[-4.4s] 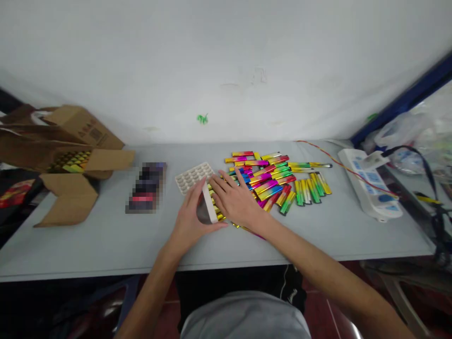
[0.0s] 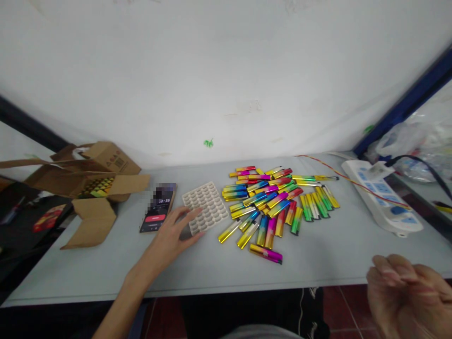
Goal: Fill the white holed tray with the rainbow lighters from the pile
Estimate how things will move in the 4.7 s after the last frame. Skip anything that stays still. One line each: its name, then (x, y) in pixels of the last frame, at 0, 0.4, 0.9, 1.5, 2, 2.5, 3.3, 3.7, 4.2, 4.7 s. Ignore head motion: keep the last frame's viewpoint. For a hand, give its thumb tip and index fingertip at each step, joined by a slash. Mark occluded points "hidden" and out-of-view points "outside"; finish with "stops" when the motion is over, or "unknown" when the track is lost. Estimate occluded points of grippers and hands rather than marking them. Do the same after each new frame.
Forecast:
white holed tray: (208, 218) (210, 214) (221, 209) stops
white holed tray: (201, 196) (207, 192) (220, 188) stops
magenta and gold lighter: (266, 253) (266, 253) (266, 253) (266, 253) (266, 253) (265, 249) (226, 194) (245, 179) (266, 184) hidden
left hand: (201, 231)/(202, 210) (204, 229)/(207, 210) (213, 221)/(216, 203) (215, 223)/(216, 198) (217, 221)/(218, 197) (218, 224)/(220, 198) (216, 194)/(218, 192) (221, 192)/(222, 185) (222, 203)/(225, 189) (221, 201)/(225, 190)
right hand: (394, 274)/(400, 289) (392, 263)/(393, 275) (348, 244)/(352, 247) (316, 233)/(322, 239) (269, 240)/(260, 226) (269, 255)/(266, 246) (226, 192)/(231, 188) (245, 176)/(249, 175) (271, 180)/(277, 182) (260, 170)/(261, 166)

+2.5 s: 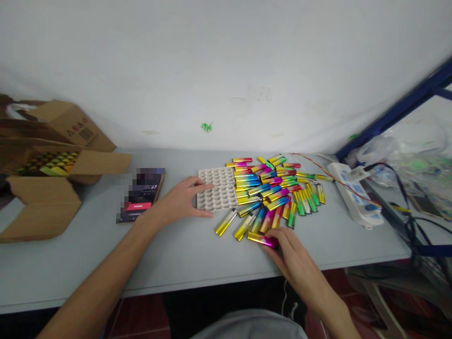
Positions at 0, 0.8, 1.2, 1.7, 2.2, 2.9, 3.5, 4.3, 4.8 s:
magenta and gold lighter: (263, 240) (230, 184) (247, 170) (263, 177) hidden hidden hidden hidden hidden
red and gold lighter: (242, 160) (242, 160) (242, 160) (242, 160) (242, 160) (237, 152) (212, 173) (180, 174) (182, 168)
left hand: (213, 215)/(215, 188) (218, 183)/(218, 181) (221, 181)/(220, 175) (218, 193)/(221, 179) (217, 191)/(220, 180) (208, 174)/(208, 168) (216, 176)/(214, 175) (183, 161)/(183, 181) (181, 155)/(188, 164)
right hand: (267, 246)/(264, 237) (233, 181)/(235, 178) (249, 166)/(250, 166) (269, 173)/(274, 177) (258, 163)/(260, 159) (242, 157)/(241, 154) (232, 168)/(236, 165) (233, 181)/(230, 183) (235, 184)/(232, 185)

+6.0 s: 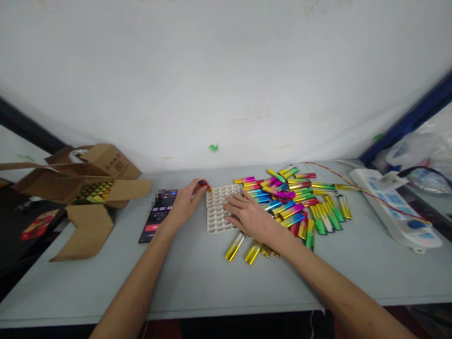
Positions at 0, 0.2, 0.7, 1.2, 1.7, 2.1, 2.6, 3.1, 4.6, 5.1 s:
red and gold lighter: hidden hidden hidden (254, 181) (239, 163) (202, 191) (196, 191) (199, 187) (208, 187) (208, 187)
red and gold lighter: hidden hidden hidden hidden hidden hidden hidden hidden (247, 182) (234, 169)
left hand: (208, 187)/(208, 186) (211, 188)/(209, 186) (249, 180)/(250, 180) (258, 187)/(255, 185) (246, 165)/(240, 164) (204, 177)/(202, 197) (197, 180)/(200, 195) (200, 180)/(201, 180) (254, 187)/(254, 184) (242, 173)/(237, 169)

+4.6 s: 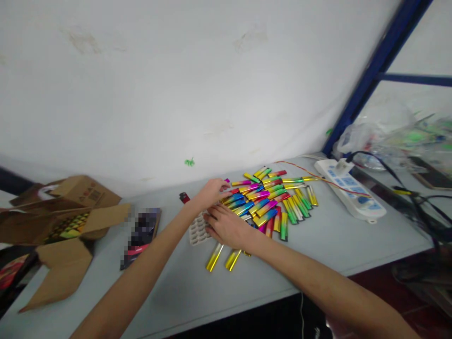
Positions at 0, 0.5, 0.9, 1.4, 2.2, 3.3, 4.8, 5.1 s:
red and gold lighter: (225, 189) (208, 180) (184, 208) (182, 210) (183, 205) (186, 205) stops
left hand: (232, 193)/(232, 191) (215, 183)/(212, 179) (186, 194)/(187, 214) (185, 200)/(186, 215) (187, 205)/(186, 201) (179, 200)/(170, 195) (175, 200)/(170, 189) (177, 199)/(172, 190)
right hand: (205, 229)/(205, 220) (204, 229)/(205, 220) (205, 230)/(204, 219) (206, 230)/(203, 219) (206, 230)/(204, 218) (217, 198)/(215, 200) (266, 194)/(262, 194) (269, 200)/(265, 196)

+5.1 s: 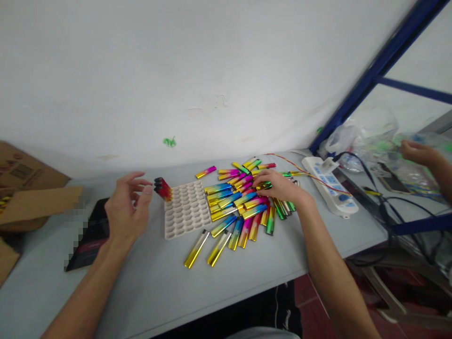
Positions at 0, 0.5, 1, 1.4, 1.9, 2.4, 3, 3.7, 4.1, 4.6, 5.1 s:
red and gold lighter: (263, 186) (261, 188) (249, 189) (214, 197) (185, 203) (166, 205) (140, 193) (159, 199) (162, 198) stops
left hand: (150, 186)/(143, 174) (149, 187)/(142, 174) (146, 194)/(152, 190) (198, 207)/(201, 203) (188, 200)/(190, 198) (168, 192)/(166, 212) (135, 179)/(147, 186) (165, 201)/(166, 196) (168, 201)/(167, 195) (165, 200)/(148, 204) (172, 201)/(161, 212)
right hand: (256, 193)/(252, 188) (254, 196)/(251, 190) (255, 188)/(255, 183) (226, 197)/(225, 185) (213, 196)/(210, 187) (203, 221)/(199, 221) (197, 235)/(190, 216) (196, 239)/(191, 217) (196, 239)/(191, 217) (218, 197)/(214, 198) (270, 169)/(270, 169)

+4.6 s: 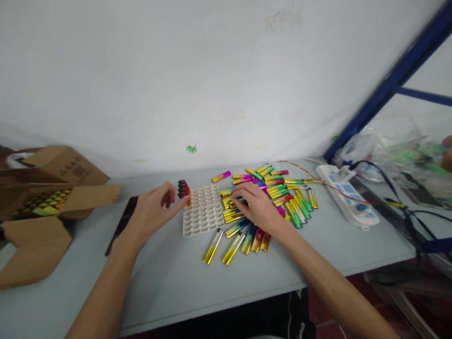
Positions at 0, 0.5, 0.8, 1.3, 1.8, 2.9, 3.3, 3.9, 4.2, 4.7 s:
red and gold lighter: (280, 172) (280, 172) (280, 172) (281, 173) (240, 192) (195, 204) (190, 207) (173, 193) (182, 198) (183, 202)
left hand: (188, 199)/(173, 201) (193, 200)/(184, 209) (192, 201)/(185, 209) (198, 205)/(191, 217) (214, 209)/(215, 206) (194, 187)/(203, 207) (194, 193)/(191, 212) (177, 183)/(179, 185) (184, 197)/(183, 192) (187, 204)/(187, 200)
right hand: (234, 199)/(230, 200) (284, 175)/(284, 175) (288, 172)/(286, 170) (283, 176)/(280, 174) (247, 186)/(251, 181) (228, 201)/(222, 201) (228, 202)/(222, 202) (216, 227)/(209, 216) (214, 236)/(208, 220) (214, 234)/(211, 219)

